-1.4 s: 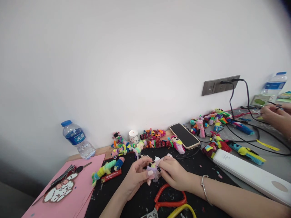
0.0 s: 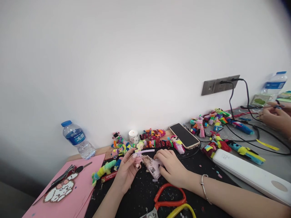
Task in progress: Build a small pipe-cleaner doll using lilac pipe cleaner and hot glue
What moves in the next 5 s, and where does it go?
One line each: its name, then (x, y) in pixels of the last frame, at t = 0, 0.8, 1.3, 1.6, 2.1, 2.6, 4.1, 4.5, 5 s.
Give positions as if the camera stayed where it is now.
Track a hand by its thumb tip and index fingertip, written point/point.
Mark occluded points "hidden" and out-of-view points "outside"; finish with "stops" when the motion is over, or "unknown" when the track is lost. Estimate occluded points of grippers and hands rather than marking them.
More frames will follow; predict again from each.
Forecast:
pale pink hot glue gun: (153, 167) (153, 164) (159, 159) (163, 155) (163, 159) (162, 161) (161, 159) (160, 159) (155, 156)
right hand: (163, 167)/(155, 163) (165, 168)/(155, 160) (160, 160)/(157, 159) (161, 156)/(160, 156) (160, 163)/(158, 162) (160, 165)/(159, 165) (159, 163)/(161, 165) (160, 162)/(160, 163) (164, 161)/(156, 151)

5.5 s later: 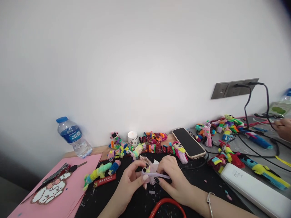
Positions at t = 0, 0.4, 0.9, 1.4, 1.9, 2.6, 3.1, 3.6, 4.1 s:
left hand: (148, 174)/(146, 166) (150, 176)/(148, 169) (149, 174)/(148, 168) (143, 173)/(144, 165) (149, 180)/(150, 173) (149, 176)/(149, 170) (146, 171)/(145, 164) (147, 173)/(147, 165) (148, 173)/(144, 174)
right hand: (160, 176)/(160, 177) (163, 171)/(161, 178) (161, 169)/(165, 178) (157, 171)/(159, 181) (160, 168)/(160, 177) (156, 168)/(162, 179) (156, 169)/(164, 179) stops

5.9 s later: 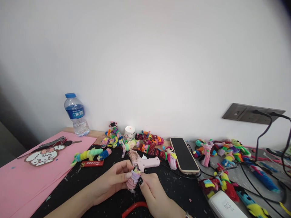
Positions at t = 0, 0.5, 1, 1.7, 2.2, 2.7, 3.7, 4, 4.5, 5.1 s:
small pink and lilac pipe-cleaner doll: (134, 179) (136, 174) stops
left hand: (133, 174)/(131, 172) (134, 170)/(134, 169) (136, 179)/(135, 168) (136, 180)/(136, 167) (136, 178)/(134, 163) (136, 178)/(134, 166) (136, 177)/(134, 169) stops
right hand: (139, 179)/(138, 192) (140, 176)/(143, 190) (138, 179)/(143, 190) (139, 177)/(145, 189) (140, 175)/(144, 188) (140, 174)/(145, 187) (140, 174)/(142, 189) (140, 174)/(139, 190) (139, 173)/(137, 189) (139, 173)/(136, 189)

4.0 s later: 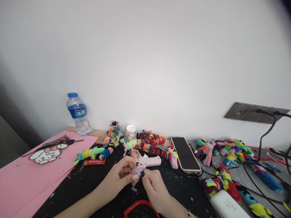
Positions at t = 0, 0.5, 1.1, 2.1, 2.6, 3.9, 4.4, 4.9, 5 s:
small pink and lilac pipe-cleaner doll: (137, 173) (137, 173) (138, 173) (137, 171) (137, 171) (126, 156) stops
pale pink hot glue gun: (145, 161) (145, 161) (145, 161) (145, 161) (145, 161) (140, 164) (139, 164) (147, 160) (147, 161)
left hand: (138, 174)/(136, 167) (138, 174)/(137, 168) (138, 175)/(137, 169) (135, 170)/(136, 168) (135, 171)/(136, 171) (125, 155)/(123, 152) (125, 154)/(125, 148) (124, 151)/(125, 147) (124, 152)/(125, 148)
right hand: (141, 173)/(141, 188) (141, 172)/(138, 188) (140, 171)/(137, 187) (141, 173)/(142, 184) (140, 173)/(143, 185) (150, 173)/(141, 160) (150, 170)/(144, 157) (148, 164)/(145, 158) (147, 164)/(144, 160)

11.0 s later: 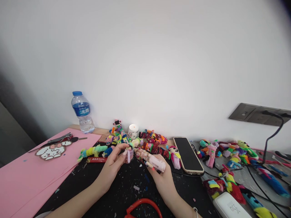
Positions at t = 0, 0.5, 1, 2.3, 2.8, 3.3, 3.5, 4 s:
small pink and lilac pipe-cleaner doll: (129, 155) (129, 156) (129, 155) (129, 155) (129, 155) (127, 153) (129, 155) (135, 166)
pale pink hot glue gun: (151, 160) (151, 161) (150, 161) (150, 161) (150, 161) (143, 162) (141, 171) (141, 173)
left hand: (127, 151)/(129, 146) (127, 151)/(129, 147) (127, 152)/(130, 147) (127, 152)/(129, 147) (127, 151)/(129, 147) (125, 150)/(127, 146) (126, 152)/(129, 147) (132, 162)/(138, 160)
right hand: (148, 164)/(147, 162) (147, 164)/(147, 164) (147, 166)/(147, 166) (147, 164)/(148, 165) (148, 164)/(148, 163) (153, 171)/(147, 158) (152, 176)/(145, 161) (145, 180)/(141, 179)

